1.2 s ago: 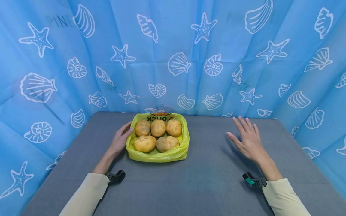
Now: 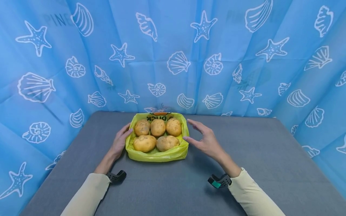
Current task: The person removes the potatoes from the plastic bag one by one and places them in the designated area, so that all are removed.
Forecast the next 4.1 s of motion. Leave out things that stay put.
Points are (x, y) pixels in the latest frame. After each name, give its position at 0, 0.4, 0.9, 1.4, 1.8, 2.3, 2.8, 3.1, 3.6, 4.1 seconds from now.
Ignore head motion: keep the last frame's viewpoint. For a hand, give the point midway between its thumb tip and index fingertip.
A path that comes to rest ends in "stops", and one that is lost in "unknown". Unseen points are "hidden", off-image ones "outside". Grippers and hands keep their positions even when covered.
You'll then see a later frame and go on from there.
greenish-brown potato: (168, 143) (168, 143) (168, 143) (167, 143) (167, 143) (169, 134) (189, 117) (201, 117) (204, 125) (204, 126)
right hand: (189, 129) (172, 134) (172, 140) (171, 142) (171, 143) (173, 134) (193, 117) (205, 118) (207, 124) (207, 125)

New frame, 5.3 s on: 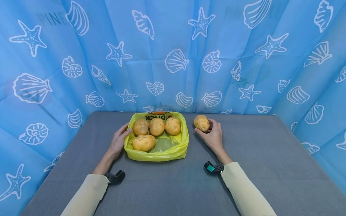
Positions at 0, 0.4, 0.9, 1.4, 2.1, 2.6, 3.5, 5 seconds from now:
speckled yellow potato: (172, 126) (172, 126) (172, 126) (172, 126) (172, 126) (172, 126) (172, 125) (198, 117)
right hand: (205, 125) (205, 125) (207, 121) (203, 115) (175, 119) (172, 121) (174, 124) (201, 115)

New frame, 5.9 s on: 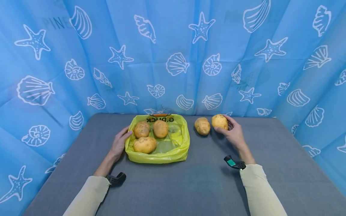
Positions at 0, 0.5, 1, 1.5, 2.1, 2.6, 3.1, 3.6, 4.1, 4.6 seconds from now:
right hand: (224, 120) (223, 124) (222, 124) (222, 124) (226, 119) (219, 114) (201, 118) (175, 121) (162, 123) (161, 125)

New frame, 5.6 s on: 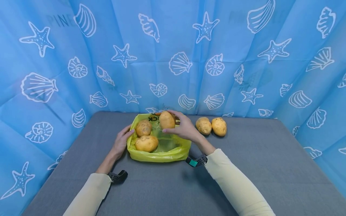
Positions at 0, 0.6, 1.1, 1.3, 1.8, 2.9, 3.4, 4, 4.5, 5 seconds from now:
smooth golden-brown potato: (167, 121) (198, 117) (218, 117) (223, 118) (236, 122) (235, 127) stops
right hand: (168, 120) (201, 117) (222, 116) (227, 116) (241, 119) (240, 126) stops

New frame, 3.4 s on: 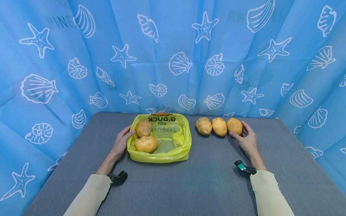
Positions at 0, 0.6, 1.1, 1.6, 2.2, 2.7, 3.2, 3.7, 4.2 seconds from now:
right hand: (240, 126) (241, 126) (241, 125) (241, 125) (241, 125) (244, 121) (237, 114) (221, 116) (191, 126)

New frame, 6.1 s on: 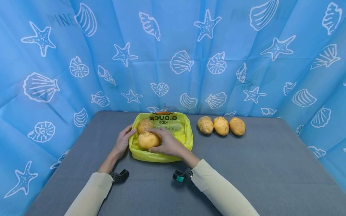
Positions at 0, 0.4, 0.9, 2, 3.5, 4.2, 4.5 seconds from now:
large oval yellow potato: (149, 140) (158, 133) (181, 124) (228, 114) (255, 126) stops
right hand: (151, 140) (160, 133) (184, 125) (232, 114) (260, 125) stops

